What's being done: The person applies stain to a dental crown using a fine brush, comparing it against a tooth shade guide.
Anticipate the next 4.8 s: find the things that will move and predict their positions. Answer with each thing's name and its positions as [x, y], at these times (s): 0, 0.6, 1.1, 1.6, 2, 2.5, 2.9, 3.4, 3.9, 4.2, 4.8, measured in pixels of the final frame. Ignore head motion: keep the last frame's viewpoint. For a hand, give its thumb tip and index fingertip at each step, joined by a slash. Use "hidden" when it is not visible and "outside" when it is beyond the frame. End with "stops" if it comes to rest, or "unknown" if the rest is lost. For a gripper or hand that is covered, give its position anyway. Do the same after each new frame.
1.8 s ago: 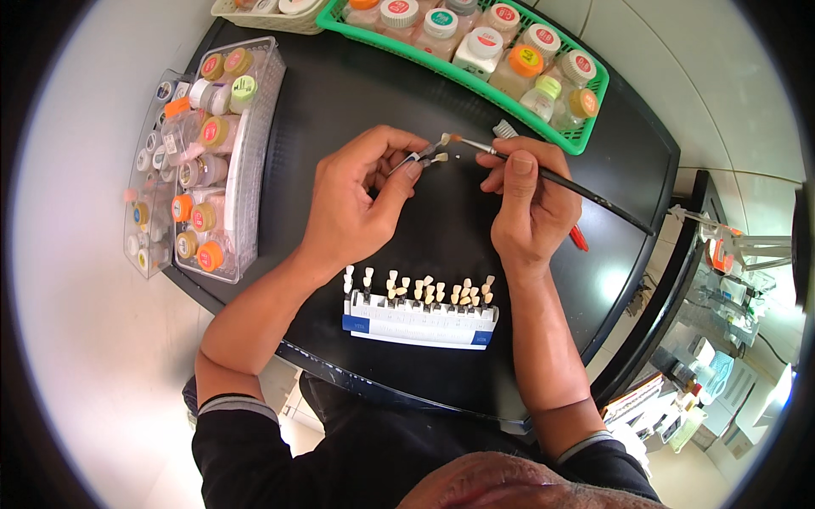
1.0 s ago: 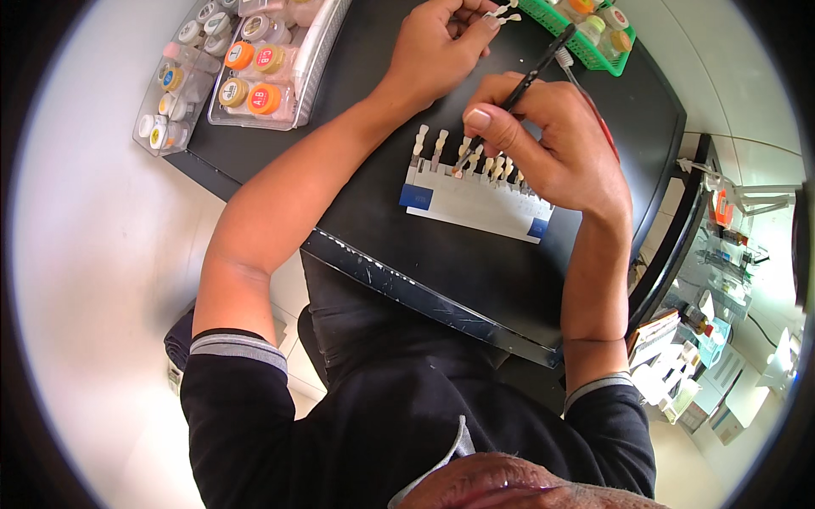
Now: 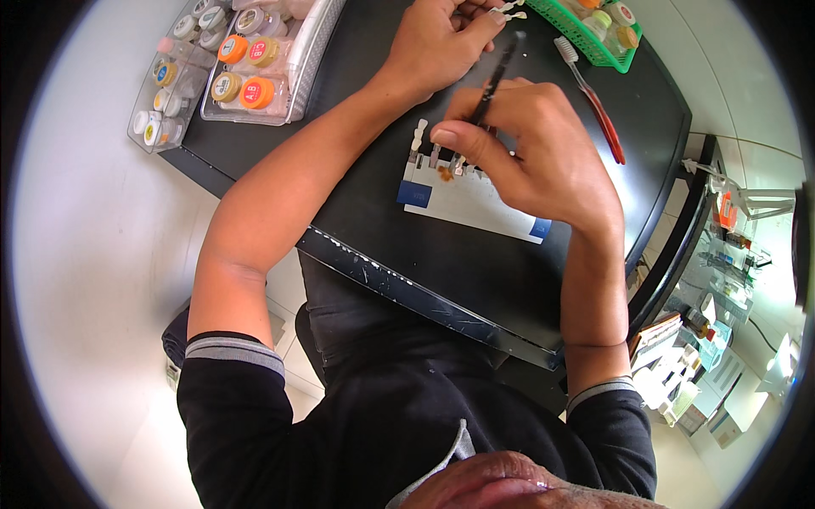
fine black-handled brush: [485, 102] [496, 88] [494, 86] [500, 87] [482, 92] [480, 90] [484, 95] [478, 94] [477, 96] [475, 92] [485, 85]
right hand: [433, 130]/[473, 137] [439, 117]/[483, 127] [438, 119]/[476, 129] [442, 113]/[481, 126] [436, 118]/[479, 130] [432, 120]/[476, 130] [433, 118]/[475, 131] [431, 121]/[474, 132] [433, 123]/[470, 131] [430, 122]/[471, 131] [433, 113]/[477, 125]

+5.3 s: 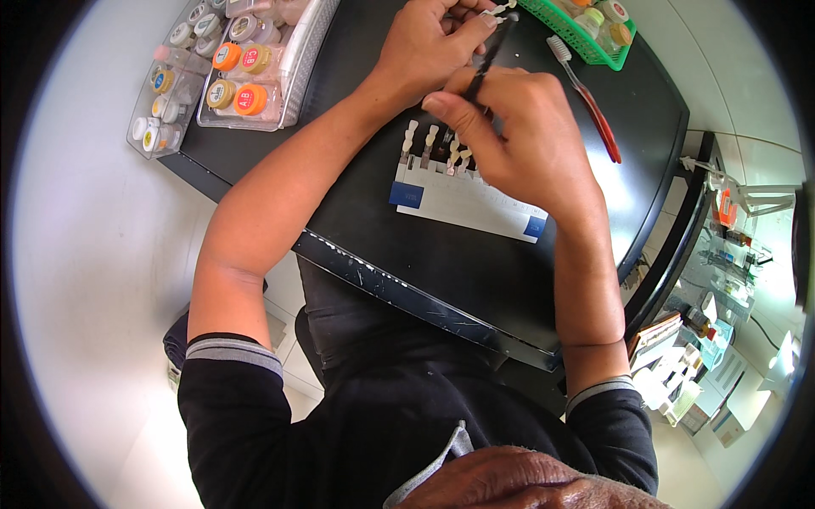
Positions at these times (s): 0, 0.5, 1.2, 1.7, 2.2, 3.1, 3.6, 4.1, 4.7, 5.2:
fine black-handled brush: [476, 83] [471, 87] [462, 92] [472, 83] [561, 49] [594, 52] [597, 58] [577, 61] [582, 56] [593, 55]
tooth shade tab with metal stem: [499, 10] [496, 10] [499, 11] [496, 9] [494, 12] [526, 29] [524, 36] [527, 37] [528, 38] [532, 31]
left hand: [486, 16]/[485, 16] [490, 15]/[489, 16] [487, 15]/[488, 17] [487, 15]/[484, 14] [490, 26]/[491, 14] [498, 25]/[493, 20] [497, 22]/[495, 27] [500, 27]/[496, 32] [499, 47]/[508, 35] [496, 43]/[505, 28]
right hand: [421, 109]/[467, 124] [422, 114]/[462, 126] [418, 119]/[459, 129] [421, 110]/[467, 128] [510, 55]/[518, 72] [544, 45]/[541, 19] [540, 43]/[543, 27] [534, 49]/[540, 25] [522, 50]/[538, 32] [518, 41]/[536, 27]

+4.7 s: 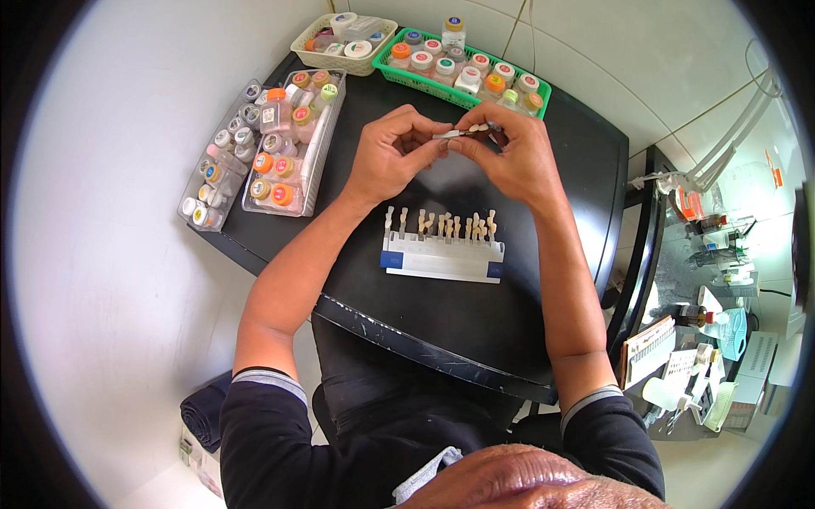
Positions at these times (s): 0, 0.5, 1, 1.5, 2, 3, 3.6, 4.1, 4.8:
fine black-handled brush: [497, 132] [504, 129] [508, 120] [442, 161] [435, 180] [428, 177] [422, 187] [432, 176] [436, 187]
tooth shade tab with metal stem: [458, 132] [459, 127] [443, 126] [418, 201] [415, 217] stops
left hand: [443, 144]/[447, 134] [440, 142]/[444, 130] [437, 140]/[436, 124] [397, 270]/[363, 230] [413, 272]/[374, 230] [414, 271]/[383, 228] [414, 272]/[383, 233] [414, 271]/[383, 232] [413, 263]/[382, 230]
right hand: [455, 142]/[464, 126] [451, 137]/[462, 123] [462, 119]/[466, 105] [421, 181]/[426, 167] [418, 199]/[417, 184] [418, 197]/[417, 185] [416, 201]/[419, 189] [425, 186]/[424, 180] [421, 198]/[427, 188]

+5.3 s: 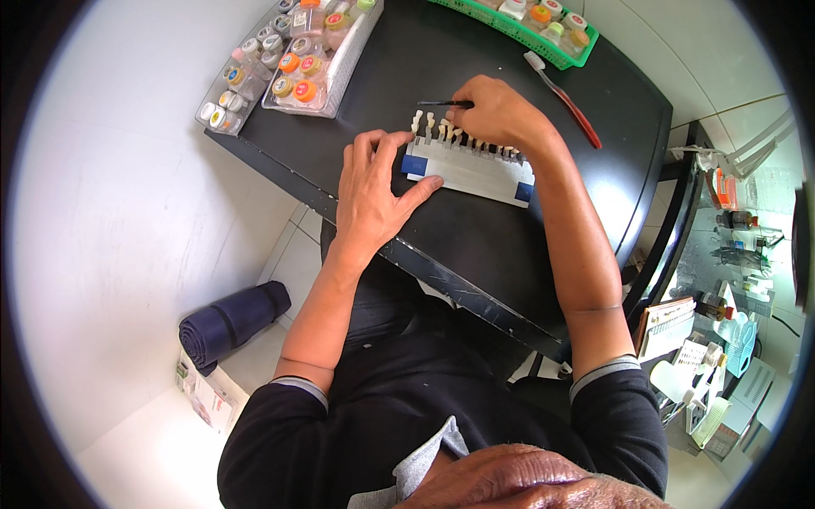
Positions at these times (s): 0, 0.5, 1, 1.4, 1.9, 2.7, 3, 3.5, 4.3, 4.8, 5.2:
fine black-handled brush: [465, 104] [466, 99] [478, 76] [501, 38] [498, 52] [435, 62] stops
red-handled toothbrush: [567, 99] [567, 99] [567, 99] [567, 99] [569, 103] [571, 107] [523, 59] [473, 96] [463, 92] stops
tooth shade tab with metal stem: [451, 131] [453, 126] [461, 108] [467, 74] [437, 21] [374, 154] [393, 149] stops
right hand: [452, 115]/[459, 108] [454, 109]/[463, 105] [467, 78]/[475, 84] [483, 44]/[487, 57] [508, 70]/[502, 62] [574, 112]/[578, 101] [533, 60]/[533, 58] [470, 73]/[470, 65] [469, 73]/[458, 61] [475, 69]/[461, 57] [466, 74]/[455, 63]

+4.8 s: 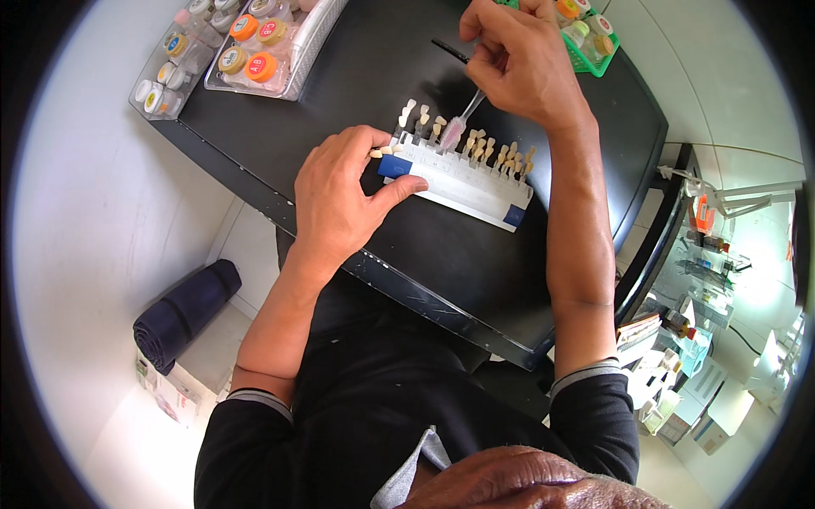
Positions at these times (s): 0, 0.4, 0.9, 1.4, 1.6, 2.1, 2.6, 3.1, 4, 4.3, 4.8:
fine black-handled brush: [456, 53] [456, 53] [456, 53] [456, 53] [456, 53] [456, 53] [503, 84] [496, 71] [497, 106] [566, 57] [548, 70]
red-handled toothbrush: [481, 94] [476, 96] [469, 120] [478, 104] [480, 103] [556, 83] [589, 90] stops
tooth shade tab with metal stem: [378, 153] [377, 152] [378, 151] [376, 149] [375, 150] [368, 109] outside outside outside [462, 2] [460, 18]
left hand: [421, 183]/[385, 146] [419, 183]/[383, 146] [420, 182]/[382, 144] [420, 182]/[383, 144] [418, 180]/[381, 144] [369, 121]/[366, 105] outside [460, 2]/[467, 10] [455, 1]/outside [463, 18]/[464, 12] [459, 33]/[459, 35]
right hand: [484, 58]/[472, 42] [471, 62]/[461, 47] [462, 67]/[453, 61] [483, 54]/[478, 53] [484, 50]/[480, 47] [559, 76]/[553, 73] [535, 98]/[540, 91] [552, 52]/[557, 56] [515, 118]/[524, 108] [547, 72]/[554, 74] [527, 52]/[522, 46]

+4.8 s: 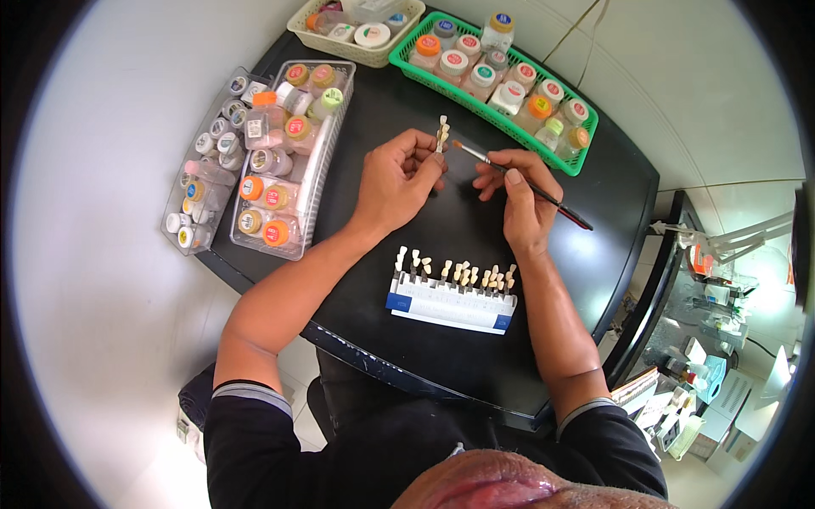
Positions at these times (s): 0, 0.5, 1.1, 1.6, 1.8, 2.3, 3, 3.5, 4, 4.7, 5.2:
fine black-handled brush: [525, 182] [517, 185] [522, 178] [518, 182] [518, 180] [526, 178] [530, 174] [528, 179] [525, 173] [543, 170] hidden
tooth shade tab with metal stem: [441, 137] [444, 146] [446, 148] [445, 150] [445, 149] [445, 149] [447, 151] [447, 152] [448, 153] stops
left hand: [441, 156]/[443, 154] [439, 162]/[440, 164] [439, 166]/[439, 167] [436, 170]/[439, 169] [435, 169]/[439, 170] [436, 169]/[438, 171] [439, 165]/[441, 166] [440, 167]/[441, 168] [439, 170]/[441, 169] [449, 174]/[441, 157] [447, 173]/[440, 154]
right hand: [503, 170]/[498, 161] [486, 165]/[477, 156] [495, 157]/[486, 149] [490, 158]/[480, 152] [491, 158]/[481, 153] [499, 157]/[486, 152] [505, 152]/[493, 149] [506, 153]/[492, 151] [494, 154]/[482, 150] [528, 147]/[507, 143] unknown

